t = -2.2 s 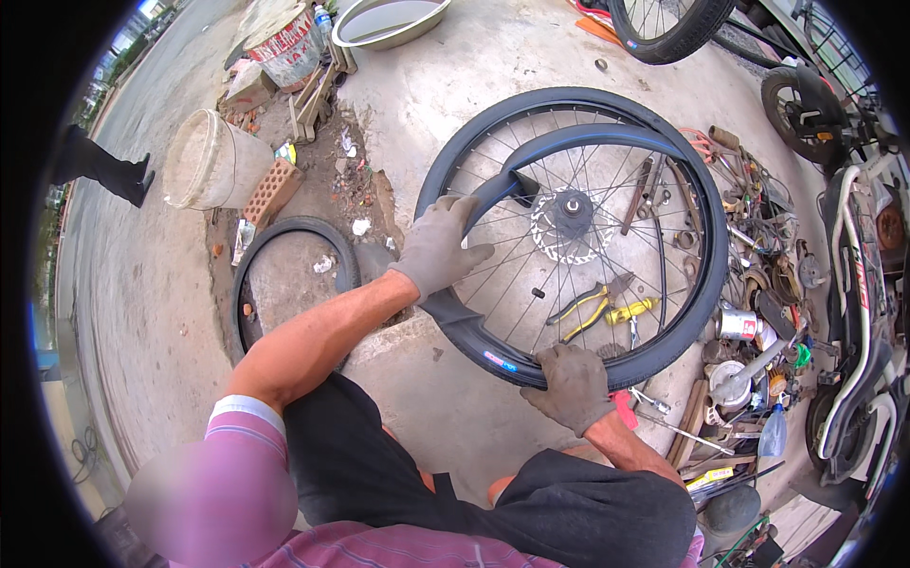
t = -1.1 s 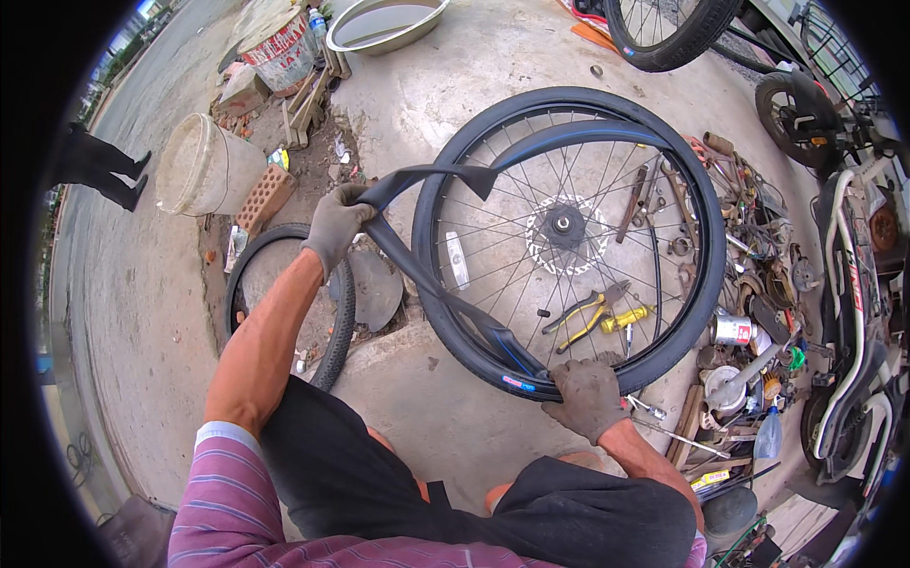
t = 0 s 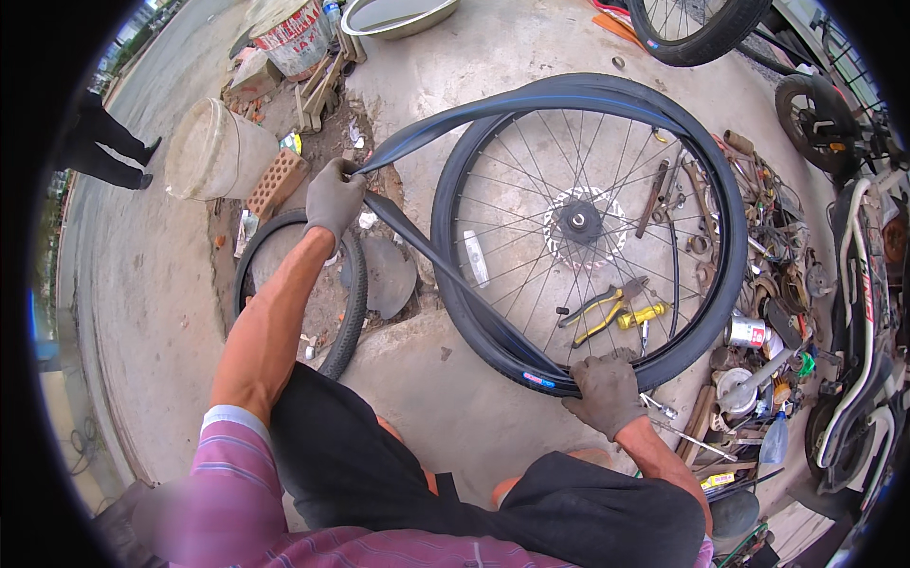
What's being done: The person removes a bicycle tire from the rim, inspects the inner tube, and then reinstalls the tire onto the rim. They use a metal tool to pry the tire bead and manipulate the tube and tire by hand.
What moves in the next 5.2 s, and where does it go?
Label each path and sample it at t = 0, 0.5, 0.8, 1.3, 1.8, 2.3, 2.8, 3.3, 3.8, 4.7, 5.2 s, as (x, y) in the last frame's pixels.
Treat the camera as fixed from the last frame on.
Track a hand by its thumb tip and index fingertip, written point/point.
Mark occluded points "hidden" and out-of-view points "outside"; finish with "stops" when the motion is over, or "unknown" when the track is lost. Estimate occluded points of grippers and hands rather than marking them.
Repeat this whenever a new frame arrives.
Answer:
black rubber inner tube: (415, 135) (438, 158) (435, 161) (428, 179) (426, 187) (429, 192) (482, 152) (419, 142) (431, 173) (436, 197) (433, 197)
left hand: (361, 174)/(352, 170) (487, 345)/(513, 299) (493, 379)/(520, 348) (505, 371)/(515, 359) (496, 364)/(512, 343) (504, 374)/(512, 353) (469, 244)/(465, 214) (398, 172)/(388, 177) (493, 376)/(527, 330) (504, 363)/(521, 348) (504, 363)/(529, 343)
right hand: (567, 404)/(580, 379) (570, 405)/(580, 380) (584, 405)/(590, 380) (559, 404)/(570, 369) (548, 400)/(563, 369) (523, 394)/(539, 363) (546, 404)/(560, 376) (574, 407)/(584, 379) (588, 407)/(593, 380) (548, 395)/(566, 363) (548, 392)/(566, 367)

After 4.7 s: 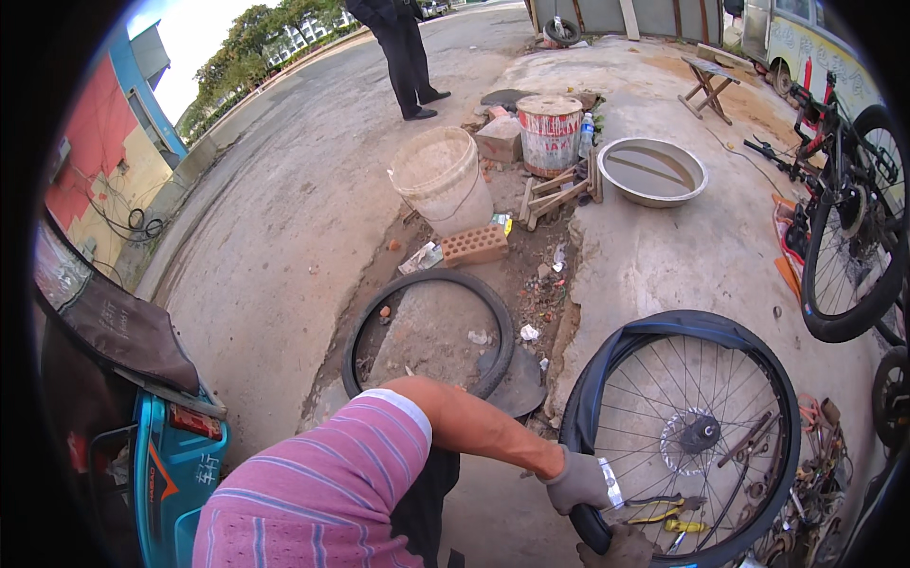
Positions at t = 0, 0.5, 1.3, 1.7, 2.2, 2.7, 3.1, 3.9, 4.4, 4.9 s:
black rubber inner tube: (604, 358) (605, 357) (608, 353) (612, 351) (614, 352) (615, 356) (617, 358) (610, 371) (610, 373) (609, 384)
left hand: (568, 506)/(587, 503) (569, 506)/(597, 503) (568, 502)/(591, 496) (571, 519)/(602, 511) (569, 482)/(579, 471) (562, 491)/(588, 481) (566, 506)/(577, 498) (562, 499)/(576, 492) (572, 513)/(611, 500) (564, 515)/(581, 505)
right hand: (580, 548)/(611, 532) (585, 545)/(611, 534) (589, 555)/(617, 532) (577, 539)/(608, 520) (586, 557)/(612, 536) (598, 564)/(625, 541) (568, 532)/(598, 513) (576, 544)/(604, 526) stops

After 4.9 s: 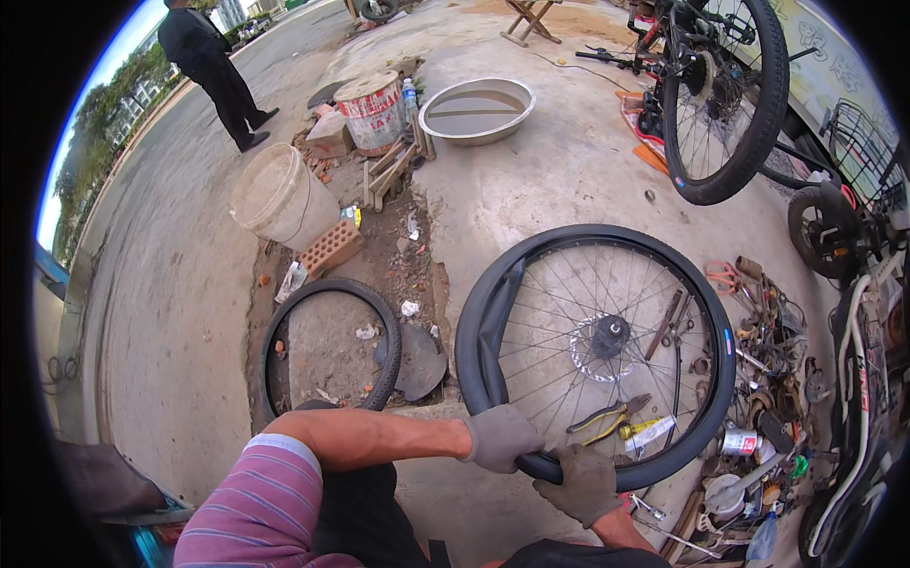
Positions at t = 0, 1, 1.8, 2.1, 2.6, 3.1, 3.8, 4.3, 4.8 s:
black rubber inner tube: (492, 327) (492, 339) (494, 355) (497, 361) (497, 358) (495, 370) (495, 366) hidden hidden
left hand: (512, 466)/(523, 450) (505, 456)/(533, 433) (506, 456)/(528, 434) (499, 430)/(504, 419) (496, 449)/(510, 429) (504, 463)/(517, 447) (503, 449)/(516, 434) (491, 445)/(512, 424) (490, 446)/(502, 425)

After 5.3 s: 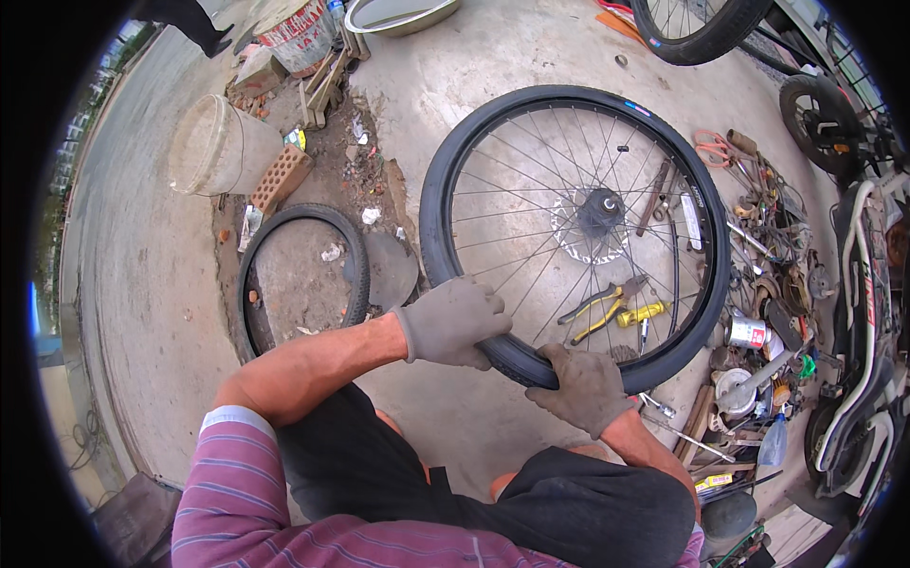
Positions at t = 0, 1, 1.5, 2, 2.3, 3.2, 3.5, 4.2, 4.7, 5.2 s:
left hand: (480, 363)/(495, 331) (455, 251)/(451, 242) (448, 245)/(460, 251) (420, 215)/(468, 240) (424, 214)/(465, 238) (448, 219)/(463, 253) (453, 220)/(468, 253) (458, 224)/(464, 247) (454, 229)/(460, 255) (464, 240)/(442, 246)
right hand: (531, 393)/(544, 357) (572, 379)/(585, 351) (569, 415)/(562, 416) (558, 408)/(552, 393) (489, 259)/(490, 237) (479, 232)/(480, 232) (481, 234)/(482, 236) (485, 232)/(485, 235) (480, 236)/(483, 242) (469, 248)/(472, 246)

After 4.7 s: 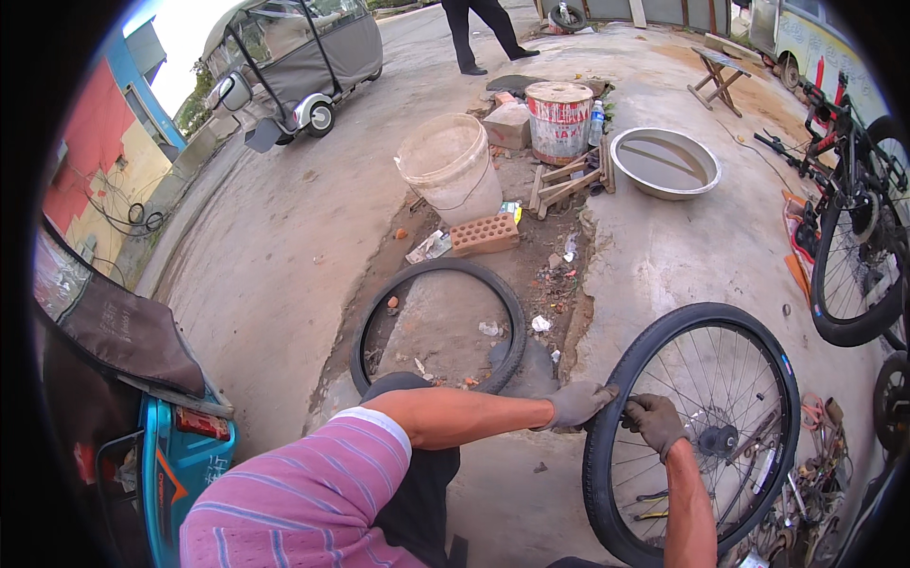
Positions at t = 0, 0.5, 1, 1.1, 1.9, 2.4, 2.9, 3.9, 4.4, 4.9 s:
left hand: (616, 388)/(601, 408) (617, 401)/(593, 392) (606, 404)/(571, 402) (608, 404)/(572, 396) (588, 383)/(583, 385) (590, 396)/(593, 397) (586, 403)/(589, 403) (592, 398)/(587, 394) (598, 397)/(590, 392) (605, 402)/(594, 397)
right hand: (627, 403)/(622, 408) (617, 408)/(616, 407) (611, 406)/(610, 402) (611, 405)/(610, 400) (601, 398)/(602, 392) (610, 407)/(610, 406) (607, 410)/(608, 408) (608, 409)/(607, 406) (613, 410)/(613, 410) (615, 414)/(616, 411)

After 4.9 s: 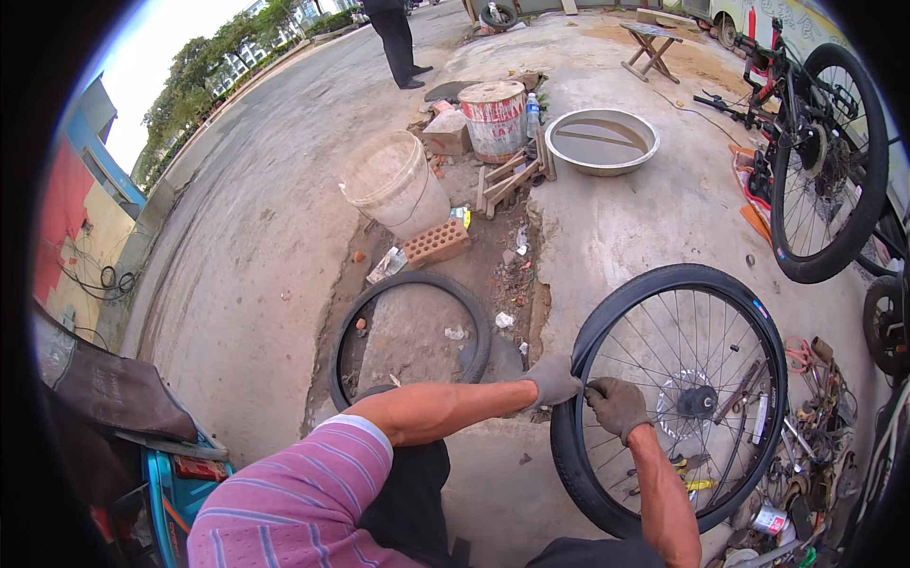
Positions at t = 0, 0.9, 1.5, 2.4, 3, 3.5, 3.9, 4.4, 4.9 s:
left hand: (576, 383)/(565, 381) (586, 389)/(569, 382) (604, 346)/(593, 356) (580, 320)/(585, 343) (568, 431)/(552, 462) (643, 498)/(636, 493) (662, 515)/(668, 512) (671, 511)/(675, 511) (672, 512)/(677, 511)
right hand: (588, 394)/(589, 391) (591, 393)/(592, 392) (704, 426)/(710, 411) (773, 431)/(791, 431) (671, 492)/(666, 486) (672, 526)/(656, 522) (684, 531)/(668, 519) (697, 519)/(683, 499) (692, 513)/(678, 492)

